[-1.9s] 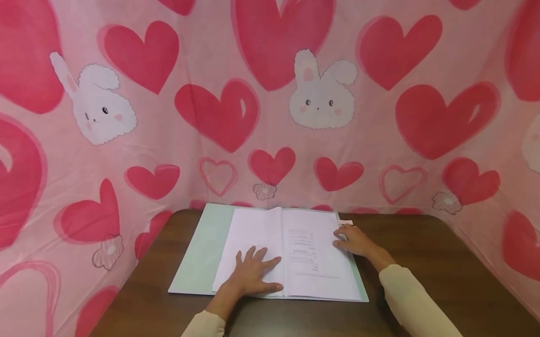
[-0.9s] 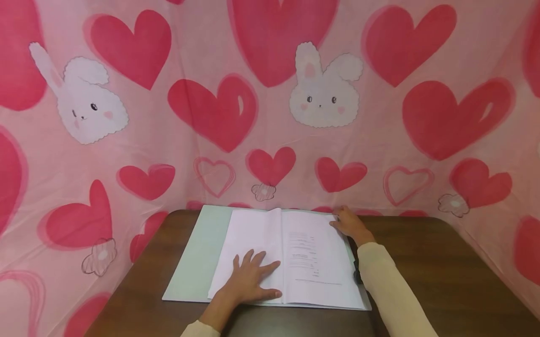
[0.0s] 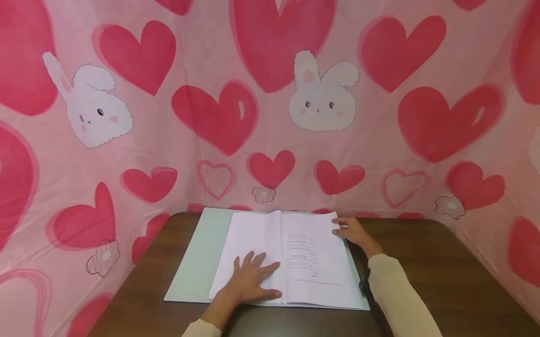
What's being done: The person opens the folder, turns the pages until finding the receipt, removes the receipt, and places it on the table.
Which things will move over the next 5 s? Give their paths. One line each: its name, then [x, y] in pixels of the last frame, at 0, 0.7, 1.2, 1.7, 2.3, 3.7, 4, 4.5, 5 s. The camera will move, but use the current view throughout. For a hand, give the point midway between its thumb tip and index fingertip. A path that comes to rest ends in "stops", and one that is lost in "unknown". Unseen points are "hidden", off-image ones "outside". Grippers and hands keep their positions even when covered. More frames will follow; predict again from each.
white printed page: [315, 257] [315, 258] [315, 258] [315, 257] [316, 254] [300, 241] [298, 241] [290, 245] [285, 245]
left hand: [280, 281] [281, 281] [281, 280] [281, 280] [280, 280] [292, 231] [296, 219] [290, 218] [281, 223]
right hand: [333, 227] [336, 237] [338, 244] [340, 250] [341, 239] [302, 214] [298, 214] [296, 209] [299, 213]

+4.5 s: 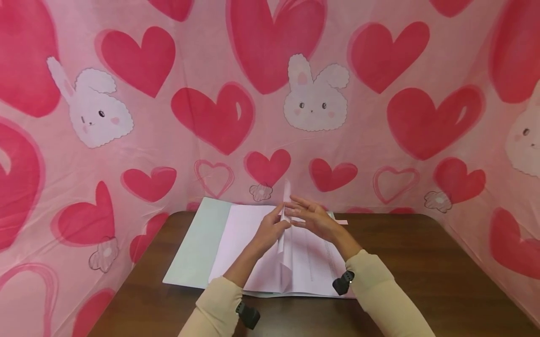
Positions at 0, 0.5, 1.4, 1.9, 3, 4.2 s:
white printed page: [287, 239] [282, 238] [257, 245] [252, 248] [252, 251] [251, 246]
left hand: [287, 213] [278, 219] [242, 231] [231, 242] [234, 259] [281, 264]
right hand: [292, 205] [295, 209] [316, 253] [322, 254] [323, 253] unknown

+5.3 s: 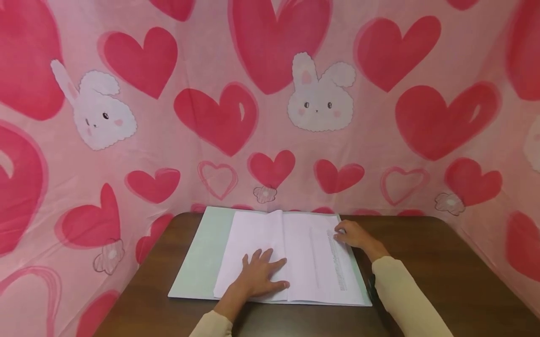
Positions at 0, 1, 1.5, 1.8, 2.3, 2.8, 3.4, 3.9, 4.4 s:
right hand: [336, 235] [331, 220] [332, 222] [335, 229] [336, 236] [337, 243] [339, 249] [340, 252] [342, 242]

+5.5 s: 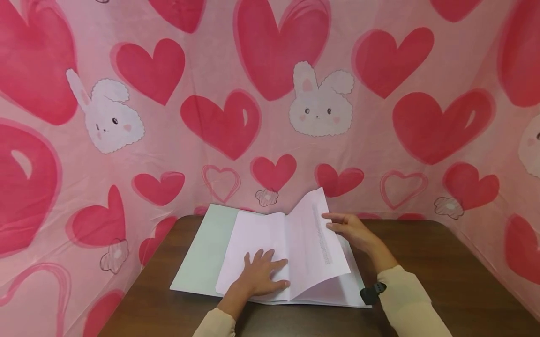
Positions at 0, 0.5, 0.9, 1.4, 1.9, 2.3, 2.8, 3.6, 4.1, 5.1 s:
white printed page: [314, 243] [307, 240] [307, 241] [302, 239] [296, 242] [292, 245] [290, 244] [268, 247] [260, 251] [258, 256]
left hand: [288, 274] [290, 261] [300, 239] [300, 222] [299, 222] [295, 220] [285, 225] [256, 233] [242, 240] [235, 257]
right hand: [326, 222] [315, 217] [309, 216] [302, 215] [302, 210] [301, 210] [304, 215] [321, 246] [325, 255] [331, 256]

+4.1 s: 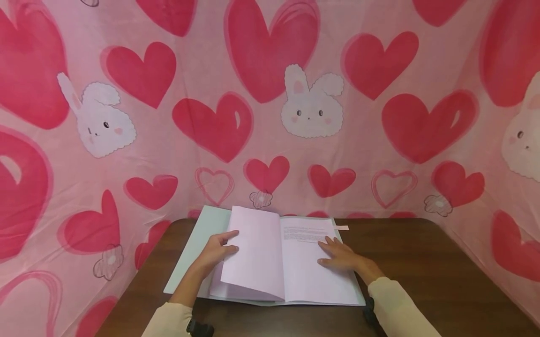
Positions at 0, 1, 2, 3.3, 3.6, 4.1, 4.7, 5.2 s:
white printed page: [316, 259] [316, 259] [316, 259] [316, 259] [316, 259] [316, 259] [310, 239] [306, 240]
left hand: [237, 242] [229, 259] [252, 263] [279, 278] stops
right hand: [319, 255] [325, 255] [325, 255] [326, 250] [329, 239] [328, 225] stops

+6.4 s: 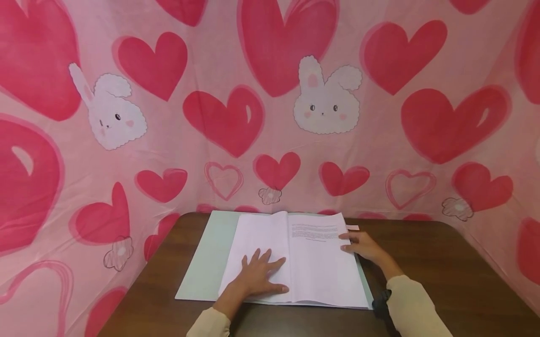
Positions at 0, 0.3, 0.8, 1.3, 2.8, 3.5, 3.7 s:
white printed page: [322, 257] [322, 258] [322, 257] [324, 255] [307, 238] [289, 238] [286, 240]
right hand: [342, 244] [343, 248] [345, 250] [345, 237] [305, 212] [296, 204] [296, 203]

